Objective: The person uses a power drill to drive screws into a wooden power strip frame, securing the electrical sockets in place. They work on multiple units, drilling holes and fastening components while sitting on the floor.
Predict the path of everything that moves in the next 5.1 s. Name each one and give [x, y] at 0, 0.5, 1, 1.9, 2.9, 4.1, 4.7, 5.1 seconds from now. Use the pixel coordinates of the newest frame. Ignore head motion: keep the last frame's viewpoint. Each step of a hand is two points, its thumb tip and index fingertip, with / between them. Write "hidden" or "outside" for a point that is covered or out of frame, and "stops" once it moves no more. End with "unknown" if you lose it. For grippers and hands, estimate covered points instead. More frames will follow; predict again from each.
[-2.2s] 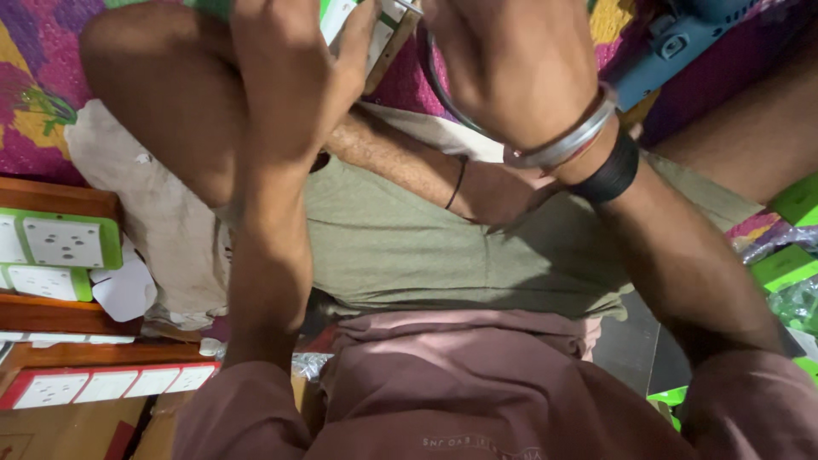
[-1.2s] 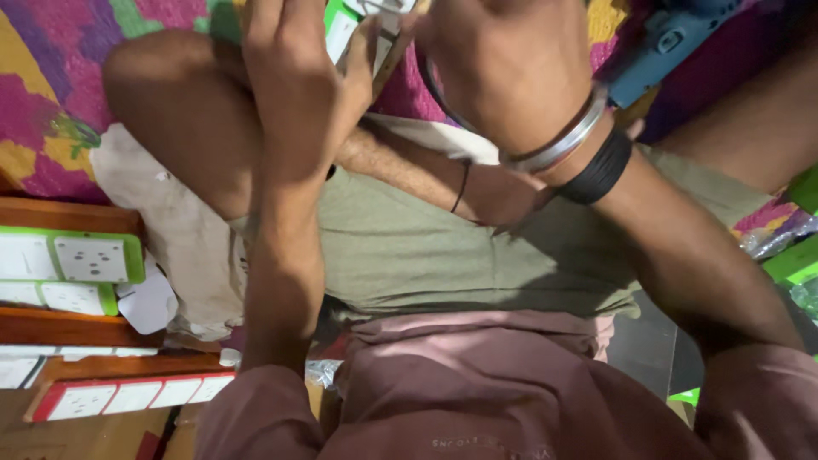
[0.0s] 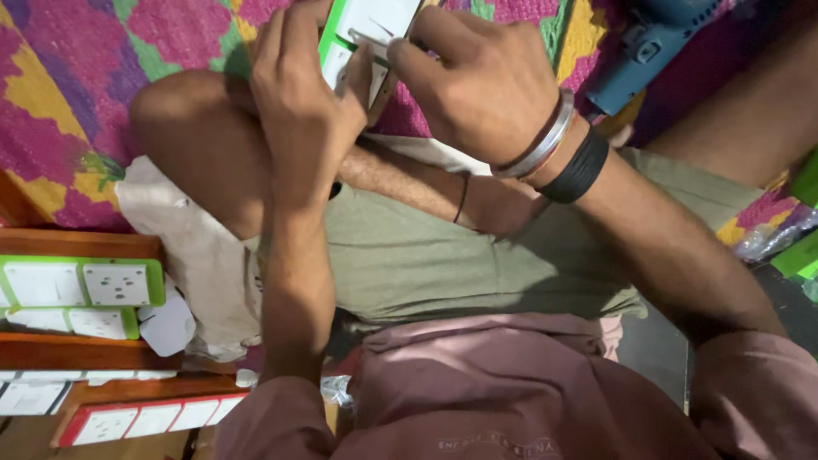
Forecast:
green socket panel on wooden frame: [371, 23] [382, 14] outside outside outside outside outside outside
wooden-handled screwdriver: [386, 47] [396, 47] [412, 63] [387, 63] [383, 55] [379, 85] [371, 74] [408, 60]
left hand: [361, 51]/[336, 12] [369, 52]/[341, 17] [366, 62]/[343, 22] [366, 62]/[335, 16] [357, 64]/[328, 19] [355, 69]/[324, 18] [353, 69]/[322, 27] [364, 62]/outside
right hand: [424, 68]/[418, 63] [417, 76]/[406, 62] [419, 68]/[416, 57] [403, 88]/[387, 57] [403, 94]/[390, 69] [382, 86]/[366, 74] [379, 79]/[360, 65] [390, 74]/[400, 54]

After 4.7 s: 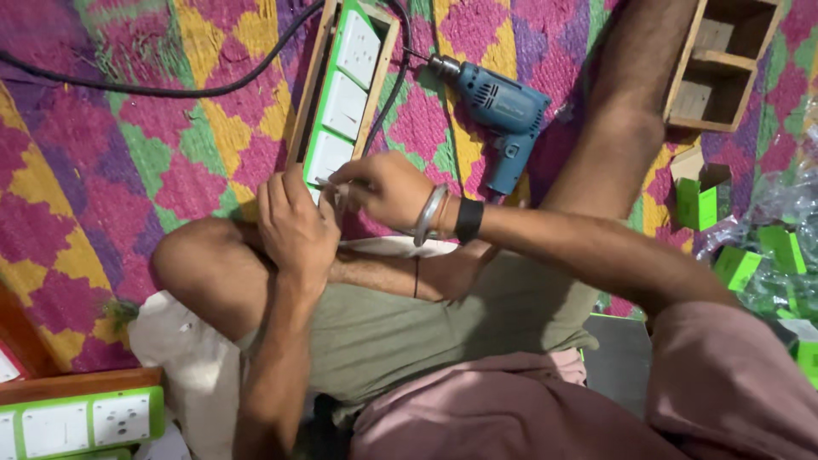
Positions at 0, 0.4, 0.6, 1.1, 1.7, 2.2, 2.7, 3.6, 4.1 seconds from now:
green socket panel on wooden frame: [339, 130] [337, 104] [346, 112] [331, 109] [337, 110] [342, 100] [334, 107] stops
wooden-handled screwdriver: [340, 188] [355, 180] [348, 182] [329, 188] [333, 184] [345, 192] [377, 190] [422, 186] [421, 183]
left hand: [327, 187]/[303, 166] [334, 182]/[297, 150] [320, 178]/[304, 149] [316, 179]/[304, 161] [318, 180]/[307, 163] [335, 178]/[313, 155] [315, 136]/[290, 129] [313, 142]/[284, 137] [298, 139]/[286, 137]
right hand: [345, 189]/[331, 184] [353, 186]/[358, 173] [373, 187]/[348, 172] [362, 155]/[347, 148] [360, 166]/[344, 153] [363, 156]/[343, 159] [446, 129]/[440, 109] [422, 164]/[424, 146] [421, 166]/[422, 147]

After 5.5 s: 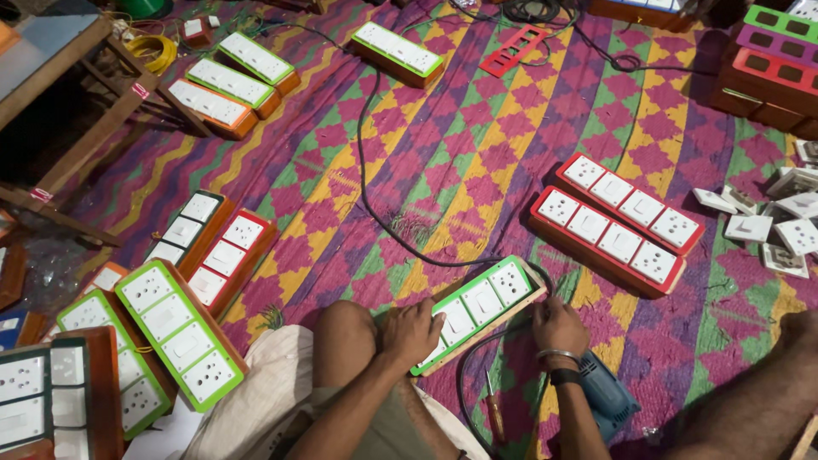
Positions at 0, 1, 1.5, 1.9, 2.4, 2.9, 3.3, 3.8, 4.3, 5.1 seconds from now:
green socket panel on wooden frame: [468, 313] [466, 318] [464, 312] [464, 313] [465, 298] [480, 332] [485, 334] [503, 347] stops
blue corded power drill: [606, 394] [606, 394] [606, 394] [606, 394] [606, 394] [596, 401] [598, 402] [562, 421] [531, 454] [523, 454]
left hand: [443, 316]/[431, 308] [442, 318]/[430, 308] [441, 314]/[429, 307] [441, 314]/[429, 307] [442, 305]/[428, 294] [445, 338]/[437, 326] [447, 341]/[440, 327] [539, 398]/[530, 351] [576, 415]/[552, 418] [565, 408]/[545, 415]
right hand: [539, 306]/[547, 308] [535, 311]/[541, 312] [534, 310]/[542, 312] [530, 309]/[539, 312] [533, 304]/[542, 300] [557, 408]/[627, 388] [576, 425]/[634, 408] [539, 451]/[573, 418] outside/[521, 433] outside/[499, 447]

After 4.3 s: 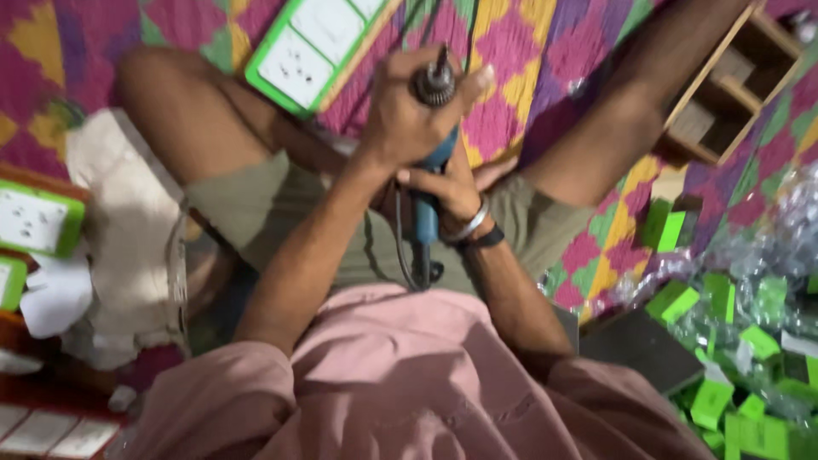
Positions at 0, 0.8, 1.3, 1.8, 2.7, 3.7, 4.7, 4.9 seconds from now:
left hand: [483, 77]/[452, 93] [468, 70]/[442, 91] [465, 74]/[440, 97] [464, 79]/[443, 103] [467, 83]/[456, 87] [466, 82]/[449, 101] [465, 70]/[443, 89] [459, 62]/[438, 81]
right hand: [404, 175]/[421, 116] [398, 177]/[399, 142] [400, 177]/[401, 146] [402, 180]/[403, 146] [406, 181]/[403, 151] [408, 181]/[405, 153] [411, 176]/[418, 128] [444, 168]/[427, 117]

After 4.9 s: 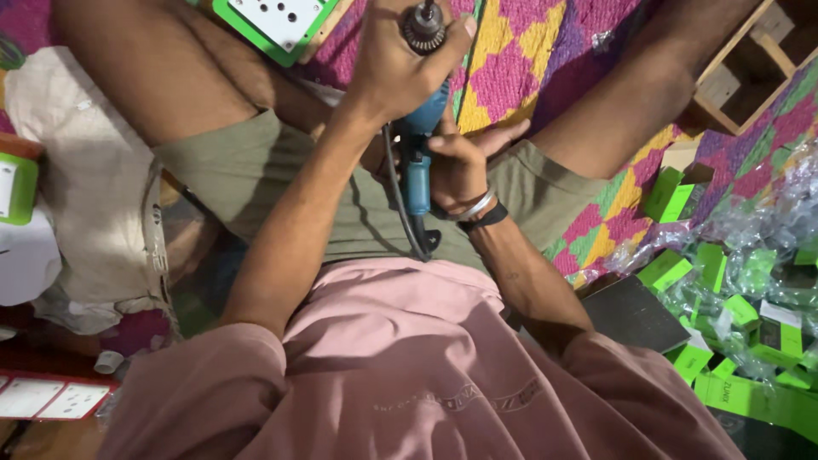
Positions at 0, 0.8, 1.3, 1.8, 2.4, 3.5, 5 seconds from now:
left hand: [467, 23]/[440, 45] [468, 27]/[439, 57] [464, 36]/[433, 61] [465, 41]/[437, 66] [458, 31]/[432, 55] [456, 34]/[431, 59] [454, 34]/[430, 63]
right hand: [439, 144]/[423, 84] [400, 153]/[409, 99] [402, 152]/[410, 99] [402, 154]/[411, 105] [393, 142]/[410, 91] [393, 153]/[413, 91] [395, 152]/[411, 92]

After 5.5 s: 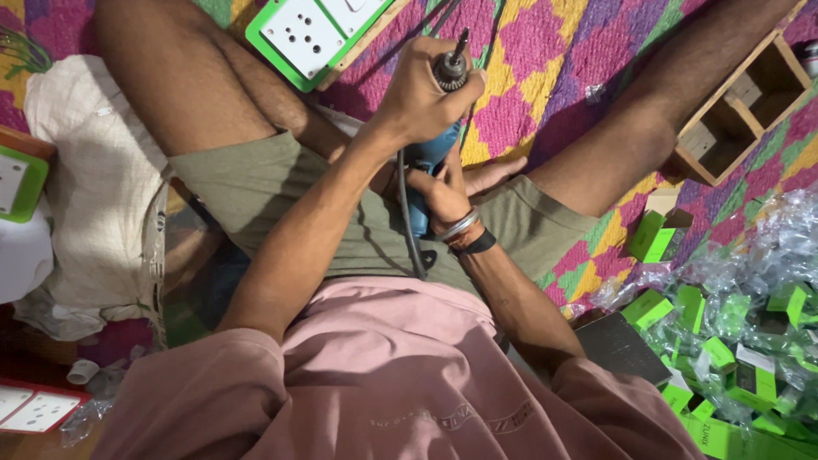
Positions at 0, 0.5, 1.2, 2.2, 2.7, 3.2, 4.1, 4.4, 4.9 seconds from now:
blue corded power drill: [433, 142] [431, 134] [421, 136] [428, 147] [427, 139] [455, 143] [461, 145] [458, 142] [450, 136]
left hand: [478, 75]/[453, 97] [471, 66]/[452, 89] [459, 70]/[444, 95] [471, 80]/[446, 102] [472, 71]/[449, 90] [419, 133]/[429, 79] [443, 147]/[440, 96] [440, 144]/[437, 92] [431, 114]/[434, 91]
right hand: [410, 177]/[428, 125] [422, 164]/[426, 118] [417, 163]/[418, 126] [406, 177]/[417, 131] [400, 183]/[428, 119] [421, 189]/[491, 112] [415, 181]/[488, 106] [415, 181]/[485, 108] [417, 183]/[476, 107]

